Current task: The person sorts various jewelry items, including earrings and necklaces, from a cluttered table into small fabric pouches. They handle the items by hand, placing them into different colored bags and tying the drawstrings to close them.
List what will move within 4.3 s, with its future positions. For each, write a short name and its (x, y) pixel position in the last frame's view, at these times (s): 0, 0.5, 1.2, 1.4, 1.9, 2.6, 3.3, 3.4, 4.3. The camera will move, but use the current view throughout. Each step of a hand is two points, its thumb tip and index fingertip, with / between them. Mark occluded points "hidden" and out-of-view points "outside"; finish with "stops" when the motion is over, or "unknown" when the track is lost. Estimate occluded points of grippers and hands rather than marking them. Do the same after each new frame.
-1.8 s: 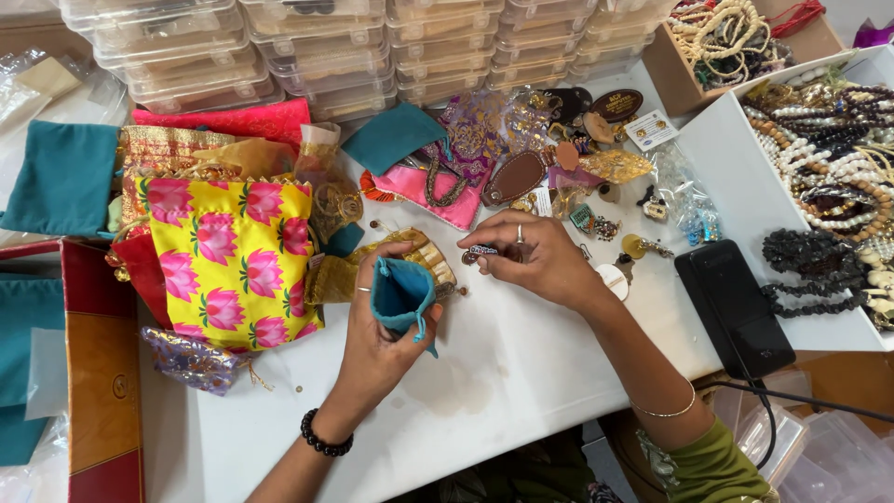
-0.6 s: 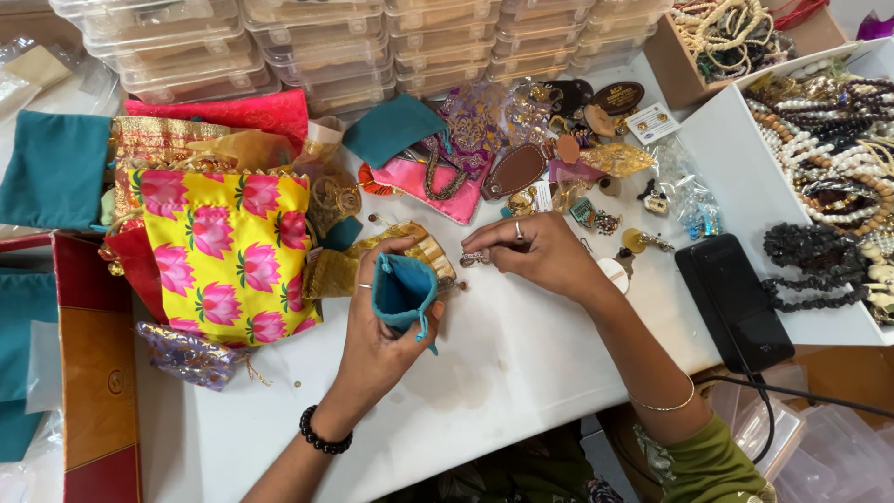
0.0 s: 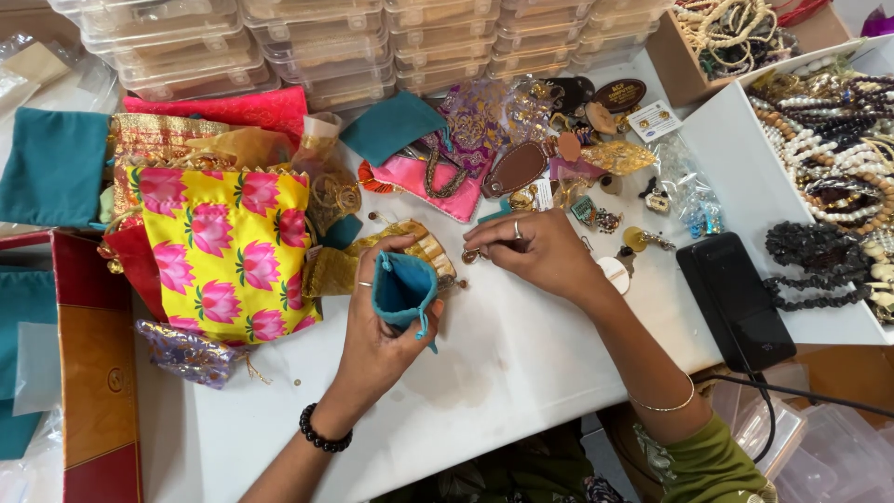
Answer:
teal drawstring pouch: (404, 291) (403, 290) (429, 304) (427, 298) (441, 300) (414, 285) (427, 288) (431, 291) (394, 282)
small dark earring: hidden hidden (477, 280) (497, 218) (450, 289) hidden hidden hidden hidden
gold ring-shaped ornament with pale stem: hidden hidden hidden (510, 253) (509, 255) (508, 257) (529, 251) (518, 266) (378, 295)
left hand: (439, 311)/(409, 240) (438, 312)/(410, 241) (447, 324)/(416, 253) (445, 319)/(413, 246) (447, 321)/(429, 246) (435, 303)/(403, 250) (440, 311)/(411, 258) (444, 313)/(416, 261) (417, 279)/(383, 264)
right hand: (489, 251)/(470, 241) (491, 249)/(470, 238) (460, 293)/(452, 276) (503, 243)/(497, 221) (489, 284)/(476, 266) (518, 272)/(522, 244) (552, 254)/(565, 238) (539, 264)/(552, 249) (482, 275)/(483, 243)

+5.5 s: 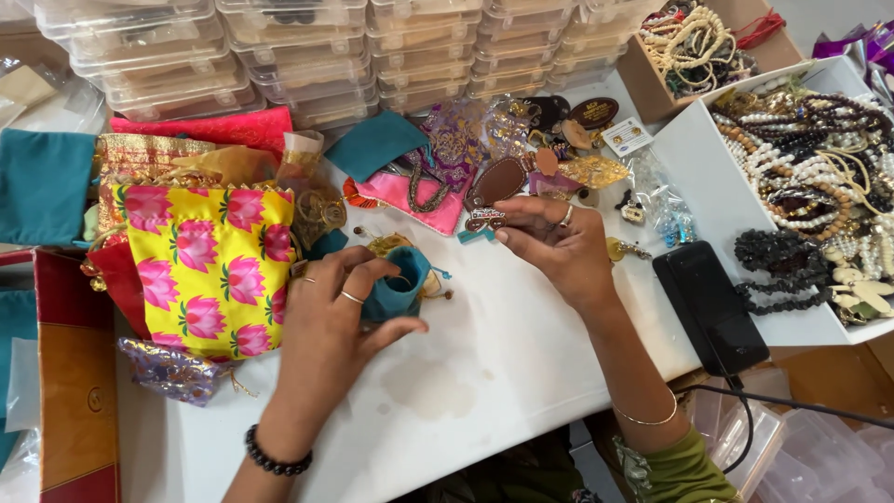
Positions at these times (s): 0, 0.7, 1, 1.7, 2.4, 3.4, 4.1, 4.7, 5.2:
teal drawstring pouch: (397, 282) (400, 272) (380, 262) (403, 267) (396, 283) (399, 266) (161, 243) (153, 248) (153, 248)
gold fabric drawstring pouch: (384, 247) (384, 247) (384, 247) (384, 247) (384, 247) (384, 247) (356, 278) (336, 262) (398, 249)
earrings with patterned white tag: (483, 218) (472, 229) (474, 232) (474, 252) (467, 248) stops
left hand: (418, 320)/(386, 268) (383, 302)/(372, 285) (385, 289)/(360, 272) (382, 293)/(374, 276) (386, 294)/(372, 274) (390, 288)/(375, 248) (132, 242)/(71, 239) (400, 292)/(378, 284) (373, 296)/(360, 290)
right hand: (504, 235)/(504, 203) (491, 247)/(489, 219) (492, 248)/(488, 220) (487, 268)/(481, 238) (476, 266)/(471, 253) (431, 287)/(420, 242) (410, 260)/(415, 253) (405, 291)/(412, 281) (408, 271)/(417, 254)

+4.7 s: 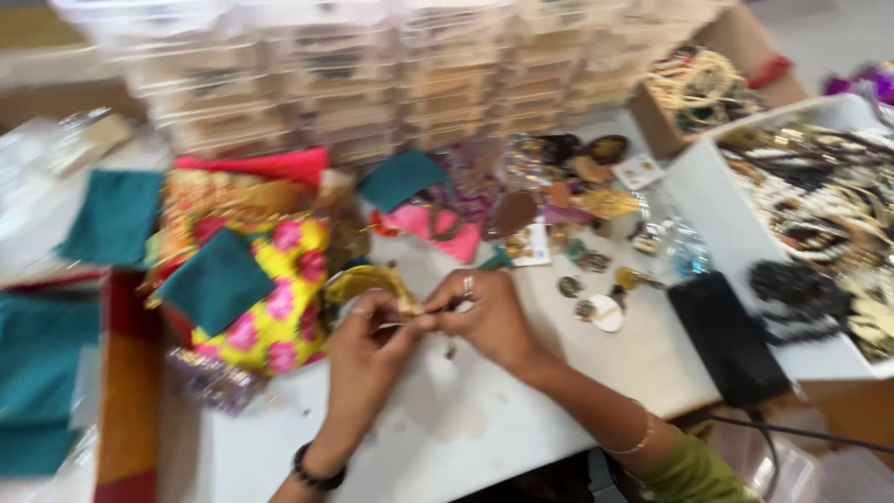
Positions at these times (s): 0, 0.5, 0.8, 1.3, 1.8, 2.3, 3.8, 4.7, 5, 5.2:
gold fabric drawstring pouch: (367, 291) (411, 283) (442, 337) (446, 312) (451, 320) (454, 316) (428, 321) (473, 323) (462, 313) (464, 316)
red and blue jewelry piece: hidden hidden hidden hidden (581, 169) (540, 220) (460, 321) (480, 273) (472, 285) (472, 294)
left hand: (423, 319)/(403, 312) (399, 322)/(387, 317) (463, 365)/(435, 301) (435, 344)/(418, 269) (436, 351)/(432, 279) (441, 350)/(435, 279) (458, 346)/(443, 325) (448, 327)/(466, 310) (426, 313)/(444, 297) (432, 313)/(442, 301)
right hand: (428, 319)/(435, 310) (431, 300)/(439, 284) (421, 319)/(412, 302) (534, 180)/(531, 163) (593, 170)/(595, 160) (559, 209)/(563, 200) (476, 310)/(482, 292) (505, 253)/(503, 242) (488, 274)/(486, 265) (484, 281)/(484, 273)

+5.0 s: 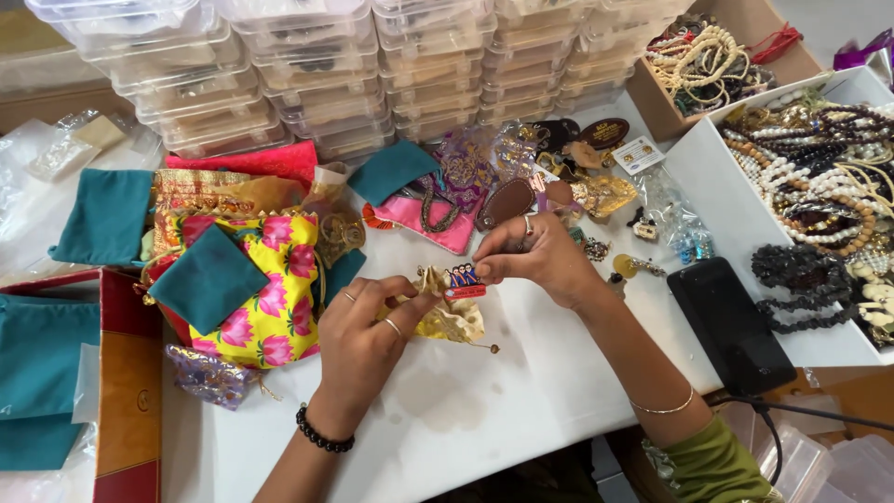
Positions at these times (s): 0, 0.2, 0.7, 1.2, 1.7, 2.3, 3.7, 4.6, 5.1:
gold fabric drawstring pouch: (447, 312) (449, 315) (458, 318) (461, 306) (457, 307) (424, 309) (445, 298) stops
red and blue jewelry piece: (465, 281) (465, 289) (465, 303) (463, 287) (456, 295) hidden hidden hidden hidden
round peach earring card: (559, 193) (559, 193) (559, 193) (559, 193) (559, 193) hidden (582, 153) (446, 286) (435, 278)
left hand: (416, 310)/(433, 294) (423, 311)/(431, 299) (432, 320)/(442, 300) (429, 317)/(443, 297) (425, 314)/(439, 293) (400, 302)/(391, 296) (413, 305)/(412, 291) (411, 302)/(409, 286) (408, 299)/(408, 288)
right hand: (481, 269)/(479, 260) (477, 276)/(478, 268) (463, 292)/(465, 286) (466, 283)/(475, 273) (463, 292)/(467, 278) (504, 216)/(497, 216) (580, 171)/(588, 164) (463, 283)/(467, 266) (456, 264)/(460, 246)

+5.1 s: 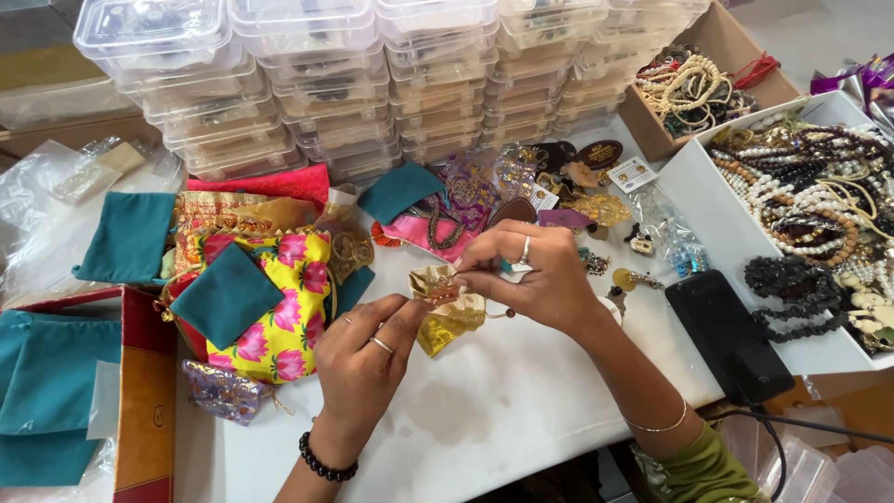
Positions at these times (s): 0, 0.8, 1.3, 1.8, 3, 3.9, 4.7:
gold fabric drawstring pouch: (447, 312) (446, 324) (425, 347) (438, 294) (427, 291) (434, 304) (432, 330)
left hand: (416, 314)/(416, 303) (411, 320)/(413, 309) (391, 315)/(398, 293) (442, 324)/(454, 323) (394, 303)/(396, 280) (370, 295)/(372, 285) (415, 385)/(433, 377)
right hand: (462, 279)/(466, 262) (461, 297)/(456, 285) (466, 347)/(463, 326) (448, 283)/(456, 245) (478, 291)/(475, 273) (485, 271)/(482, 254) (481, 355)/(460, 353)

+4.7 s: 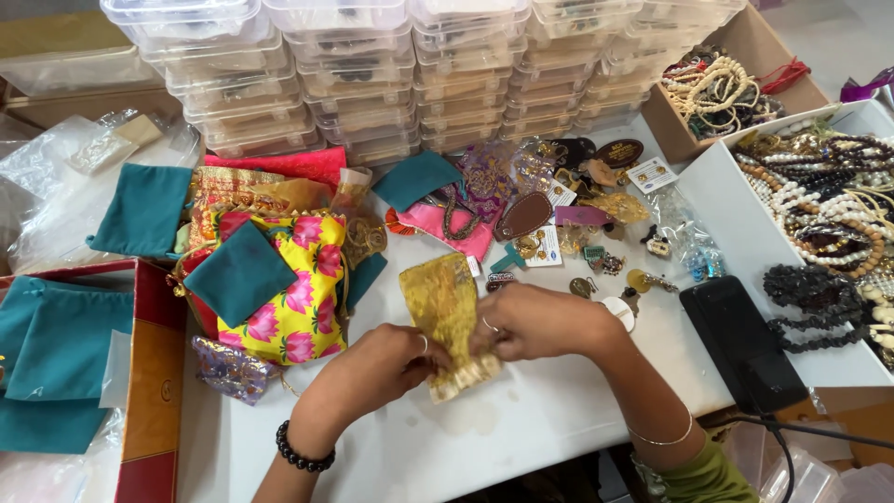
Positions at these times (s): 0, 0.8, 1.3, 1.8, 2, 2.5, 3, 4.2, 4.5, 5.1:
teal drawstring pouch: (143, 210) (143, 210) (143, 210) (143, 210) (143, 210) (143, 210) (143, 210) (439, 271) (453, 266) (465, 291)
gold fabric drawstring pouch: (447, 319) (446, 314) (440, 302) (447, 294) (451, 288) (430, 265) (251, 212) (265, 210) stops
left hand: (428, 373)/(447, 366) (448, 424)/(454, 382) (436, 359)/(429, 346) (421, 309)/(419, 294) (452, 324)/(442, 293) (419, 282)/(415, 273) (205, 171)/(212, 139) (451, 282)/(427, 283) (471, 299)/(452, 282) (471, 322)/(450, 246)
right hand: (496, 347)/(475, 344) (485, 363)/(462, 359) (468, 325)/(461, 322) (463, 303)/(447, 270) (458, 278)/(450, 255) (486, 233)/(483, 215) (497, 231)/(494, 205) (443, 299)/(455, 257) (463, 280)/(457, 250) (459, 271)/(467, 256)

